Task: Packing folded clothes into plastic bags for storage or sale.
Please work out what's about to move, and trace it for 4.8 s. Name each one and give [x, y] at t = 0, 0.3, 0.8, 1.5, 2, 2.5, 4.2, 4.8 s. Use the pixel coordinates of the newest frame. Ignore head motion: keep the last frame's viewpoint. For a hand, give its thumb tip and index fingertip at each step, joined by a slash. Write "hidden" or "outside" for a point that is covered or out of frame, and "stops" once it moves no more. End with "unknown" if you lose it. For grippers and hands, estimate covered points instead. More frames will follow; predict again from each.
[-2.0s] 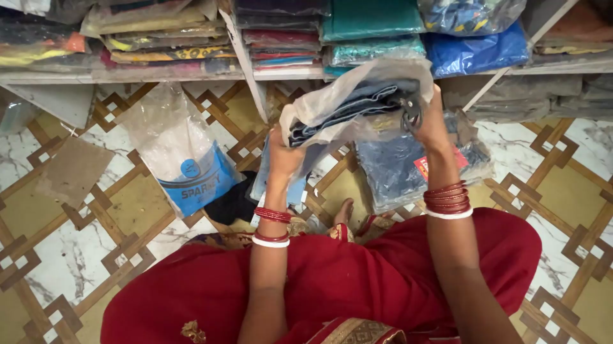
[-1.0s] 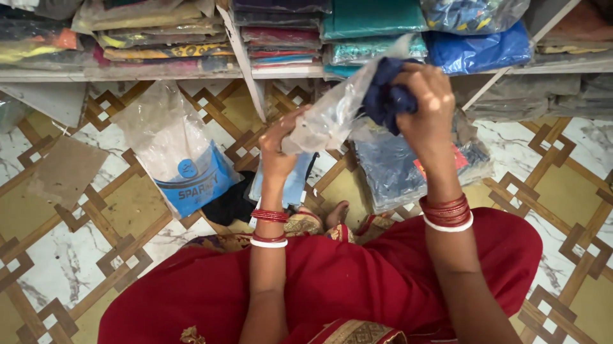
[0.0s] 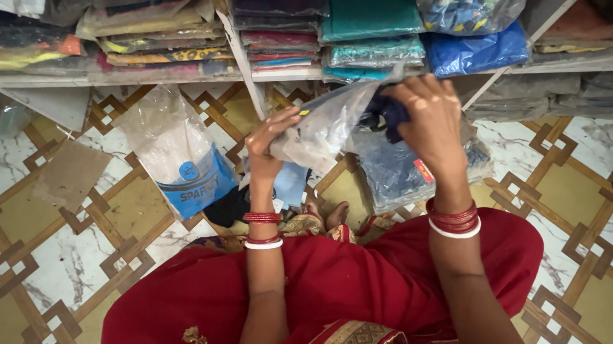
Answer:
dark folded jeans in clear plastic bag: [326, 122] [320, 104] [307, 103] [332, 108] [336, 121] [310, 142] outside hidden
navy blue cloth: [388, 110] [388, 99] [410, 88] [435, 158] stops
left hand: [305, 135]/[298, 120] [292, 130]/[283, 113] [269, 130]/[263, 116] [291, 132]/[274, 104] [310, 130]/[299, 108] [315, 141]/[301, 110] [330, 115]/[334, 104] [352, 131]/[355, 120]
right hand: [399, 110]/[387, 91] [400, 107]/[388, 95] [418, 97]/[422, 83] [376, 122]/[371, 76] [399, 107]/[418, 37] [327, 163]/[339, 84] outside outside

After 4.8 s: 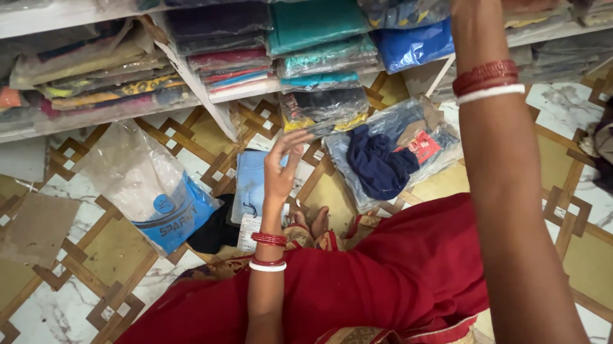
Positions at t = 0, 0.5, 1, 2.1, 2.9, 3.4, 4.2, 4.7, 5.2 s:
navy blue cloth: [379, 163] [379, 163] [379, 163] [426, 123] [425, 134] [424, 138] [422, 139] stops
bagged blue jeans with red label and tan strip: [395, 146] [395, 146] [395, 146] [374, 146] [375, 151] [368, 155] [365, 154] [365, 157] [357, 147]
left hand: [301, 144]/[304, 132] [296, 144]/[299, 132] [287, 141]/[290, 128] [349, 172]/[340, 165] [344, 174]/[341, 171] [348, 181]/[340, 171] [346, 179]/[340, 169] [344, 172]/[343, 164] [341, 162]/[337, 146]

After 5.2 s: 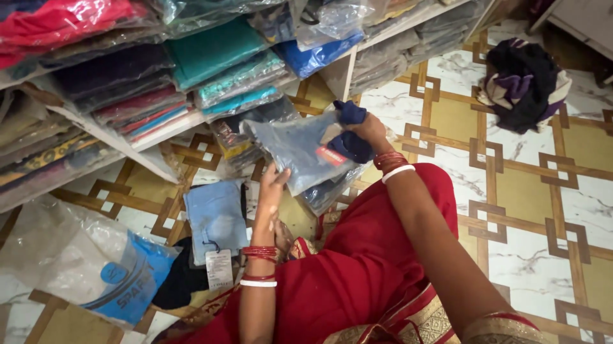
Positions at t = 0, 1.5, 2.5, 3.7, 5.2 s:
navy blue cloth: [351, 132] [351, 110] [288, 135] [270, 122] [241, 163]
bagged blue jeans with red label and tan strip: [302, 150] [289, 136] [271, 161] [267, 192] [249, 196]
left hand: [290, 169]/[283, 155] [268, 172]/[259, 151] [261, 171]/[253, 155] [247, 184]/[249, 166] [211, 204]/[206, 178]
right hand: [346, 127]/[359, 119] [350, 95]/[349, 91] [293, 148]/[289, 119] [270, 130]/[272, 102] [252, 171]/[251, 146]

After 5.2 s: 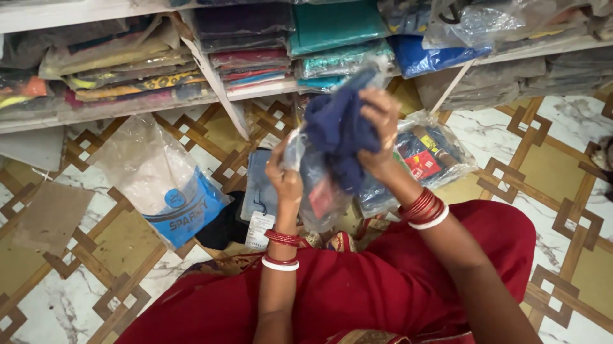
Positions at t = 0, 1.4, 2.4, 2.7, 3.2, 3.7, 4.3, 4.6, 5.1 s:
navy blue cloth: [340, 132] [369, 150] [413, 138] [429, 91] [329, 137] [352, 155] [330, 134] [348, 136] [318, 165]
bagged blue jeans with red label and tan strip: [326, 167] [302, 135] [329, 103] [322, 105] [318, 89] [305, 91] [237, 116] [233, 124] [233, 139]
left hand: [291, 161]/[294, 137] [242, 146]/[243, 127] [310, 152]/[313, 131] [302, 150]/[306, 148] [321, 155]/[318, 133] [307, 170]/[332, 156] [235, 166]/[253, 138] [216, 168]/[227, 137] [211, 168]/[216, 142]
right hand: [345, 143]/[356, 119] [344, 152]/[354, 116] [395, 104]/[405, 67] [440, 80]/[443, 67] [342, 157]/[331, 117] [332, 186]/[310, 146] [344, 155]/[328, 120] [363, 143]/[351, 115] [333, 153]/[318, 150]

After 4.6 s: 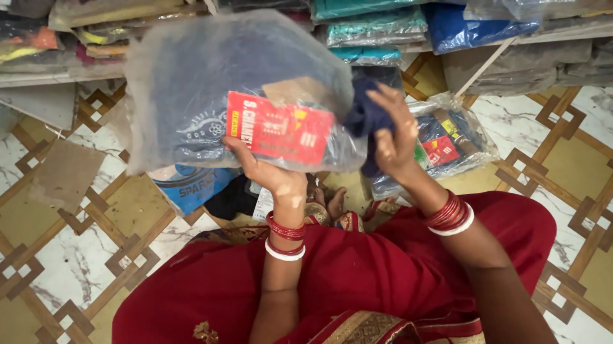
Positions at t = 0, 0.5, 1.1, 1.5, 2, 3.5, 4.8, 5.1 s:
navy blue cloth: [366, 117] [332, 145] [339, 133] [394, 101] [409, 151] [408, 130] [366, 126] [343, 124]
bagged blue jeans with red label and tan strip: [244, 96] [243, 113] [257, 92] [306, 103] [337, 112] [368, 92] [347, 100] [358, 89]
left hand: [224, 142]/[238, 110] [219, 141]/[225, 115] [226, 138]/[248, 111] [247, 123]/[239, 89] [264, 139]/[264, 100] [341, 138]/[335, 118] [331, 127]/[327, 107] [326, 130]/[327, 109]
right hand: [382, 125]/[372, 94] [348, 134]/[333, 130] [361, 137]/[344, 106] [401, 86]/[391, 70] [425, 105]/[423, 39] [435, 70]/[433, 52] [387, 104]/[371, 94] [354, 133]/[332, 118]

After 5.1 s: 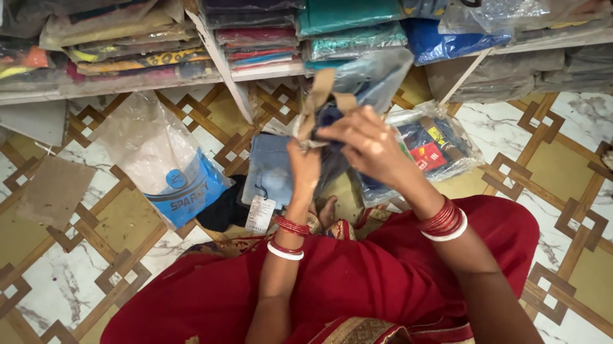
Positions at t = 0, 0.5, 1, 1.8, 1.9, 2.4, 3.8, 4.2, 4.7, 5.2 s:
navy blue cloth: [335, 134] [344, 152] [350, 157] [391, 129] [409, 125] [404, 94] [388, 115] [405, 123] [393, 137] [348, 123]
bagged blue jeans with red label and tan strip: [350, 100] [354, 100] [363, 98] [354, 113] [346, 110] [339, 119] [350, 132] [356, 125] [346, 131] [357, 114]
left hand: [320, 140]/[321, 120] [330, 145]/[330, 125] [339, 145]/[335, 121] [326, 148]/[322, 130] [320, 140]/[313, 118] [319, 134]/[298, 109] [332, 152]/[327, 132] [343, 148]/[330, 125] [315, 140]/[306, 118] [315, 146]/[317, 132]
right hand: [346, 142]/[325, 129] [345, 140]/[344, 119] [354, 137]/[335, 115] [410, 94]/[406, 80] [443, 85]/[434, 66] [424, 77]/[432, 55] [398, 116]/[397, 100] [382, 138]/[376, 115] [410, 106]/[402, 91] [328, 150]/[336, 128]

